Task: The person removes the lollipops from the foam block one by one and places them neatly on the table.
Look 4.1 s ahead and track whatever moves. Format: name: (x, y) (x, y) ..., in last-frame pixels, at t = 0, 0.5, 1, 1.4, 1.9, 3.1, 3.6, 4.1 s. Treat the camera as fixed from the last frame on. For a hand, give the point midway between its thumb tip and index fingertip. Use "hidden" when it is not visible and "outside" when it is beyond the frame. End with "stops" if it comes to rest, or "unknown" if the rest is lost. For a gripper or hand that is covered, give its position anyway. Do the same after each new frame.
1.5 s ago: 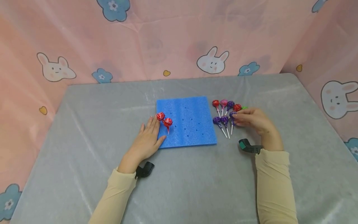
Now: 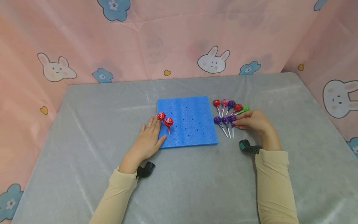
right hand: (239, 121) (240, 119) (241, 116) (234, 115) (218, 116) (179, 122) (175, 122) (175, 123)

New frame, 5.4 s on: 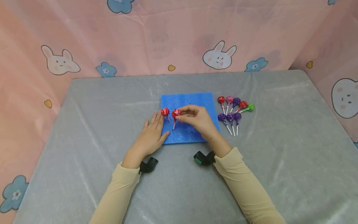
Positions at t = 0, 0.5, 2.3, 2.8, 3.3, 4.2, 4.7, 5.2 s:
red lollipop: (176, 116) (178, 115) (241, 113) (247, 117) (245, 119) (247, 120) (247, 121) (244, 124)
right hand: (182, 115) (184, 113) (247, 109) (253, 114) (252, 116) (249, 117) (251, 117) (251, 111)

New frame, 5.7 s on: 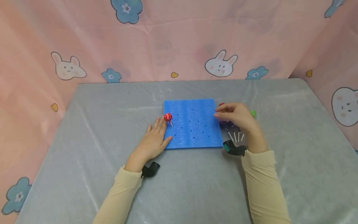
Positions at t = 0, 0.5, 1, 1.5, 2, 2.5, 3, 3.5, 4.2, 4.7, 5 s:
red lollipop: (168, 118) (168, 118) (168, 118) (168, 118) (171, 116) (173, 115) (176, 111) (188, 112) (216, 111) (237, 111) (247, 115)
right hand: (220, 113) (187, 113) (176, 115) (173, 116) (175, 115) (179, 113) (183, 109) (195, 109) (222, 109) (244, 108) (254, 110)

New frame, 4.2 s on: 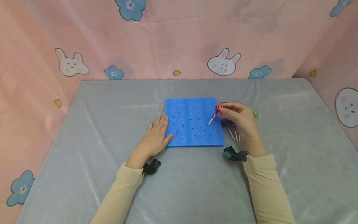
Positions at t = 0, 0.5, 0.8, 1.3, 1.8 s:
red lollipop: (218, 110) (238, 110) (249, 114) (258, 119) (256, 127)
right hand: (224, 107) (246, 107) (256, 110) (266, 115) (264, 123)

